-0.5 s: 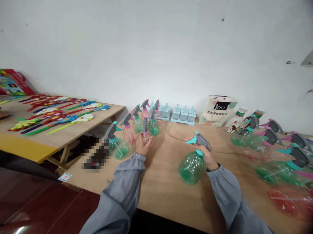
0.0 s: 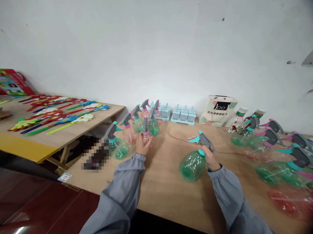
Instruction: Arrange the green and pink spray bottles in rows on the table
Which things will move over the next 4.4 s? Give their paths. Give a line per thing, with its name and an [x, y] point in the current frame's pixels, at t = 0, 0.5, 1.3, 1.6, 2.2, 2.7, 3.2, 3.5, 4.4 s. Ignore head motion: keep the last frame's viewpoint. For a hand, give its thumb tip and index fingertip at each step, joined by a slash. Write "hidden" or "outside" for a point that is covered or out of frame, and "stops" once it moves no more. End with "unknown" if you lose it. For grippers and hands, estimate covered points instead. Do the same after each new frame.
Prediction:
green spray bottle with teal trigger: [194, 163] [206, 150] [221, 147] [222, 142] [229, 133] stops
pink spray bottle with pink trigger: [146, 136] [146, 137] [147, 137] [147, 137] [149, 138] [184, 155] [192, 161] [198, 162] [198, 160]
green spray bottle with teal trigger: [154, 126] [154, 126] [154, 126] [154, 126] [154, 126] [154, 126] [154, 126] [155, 135] [155, 135]
left hand: [151, 137]/[146, 131] [151, 137]/[146, 132] [152, 137]/[147, 132] [152, 137]/[147, 132] [154, 139]/[149, 134] [186, 164]/[183, 145] [160, 123]/[151, 116] [162, 137]/[152, 129] [161, 140]/[151, 131]
right hand: [196, 142]/[190, 140] [208, 136]/[206, 132] [214, 148]/[233, 140] [214, 145]/[230, 142] [219, 134]/[238, 139] [178, 150]/[185, 134] [192, 141]/[184, 137] [197, 140]/[187, 137] [199, 138]/[194, 136]

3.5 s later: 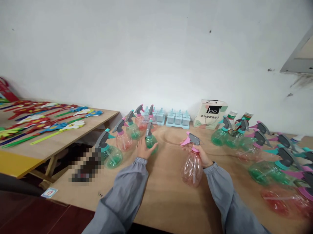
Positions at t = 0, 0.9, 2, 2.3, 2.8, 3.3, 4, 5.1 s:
pink spray bottle with pink trigger: [193, 166] [193, 164] [193, 164] [192, 162] [198, 155] [234, 152] stops
green spray bottle with teal trigger: [150, 140] [150, 140] [150, 141] [150, 141] [150, 141] [150, 141] [154, 144] [182, 161]
right hand: [191, 144]/[182, 141] [193, 142]/[188, 140] [193, 143]/[188, 140] [192, 143]/[186, 139] [201, 139]/[198, 137] [238, 140]/[241, 139] [221, 149]/[232, 143] [180, 152]/[180, 142]

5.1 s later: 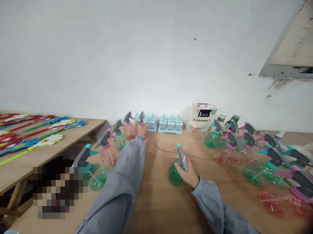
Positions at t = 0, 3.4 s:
green spray bottle with teal trigger: [177, 172] [183, 179]
right hand: [175, 163]/[174, 151] [182, 156]/[178, 158]

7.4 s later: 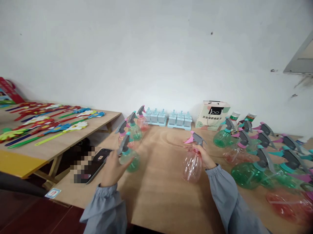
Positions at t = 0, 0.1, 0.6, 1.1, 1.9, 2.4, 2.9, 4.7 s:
pink spray bottle with pink trigger: [193, 164] [194, 165] [195, 168] [194, 168] [193, 169] [193, 170] [192, 170] [279, 207]
green spray bottle with teal trigger: hidden [144, 155] [167, 150] [164, 150] [165, 150] [165, 150] [165, 150] [169, 152]

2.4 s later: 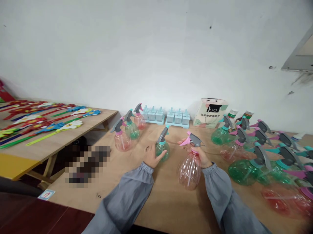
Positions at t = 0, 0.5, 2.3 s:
pink spray bottle with pink trigger: [190, 169] [189, 169] [275, 204]
right hand: [189, 147]/[182, 142] [188, 148]/[181, 143] [229, 178]/[232, 171]

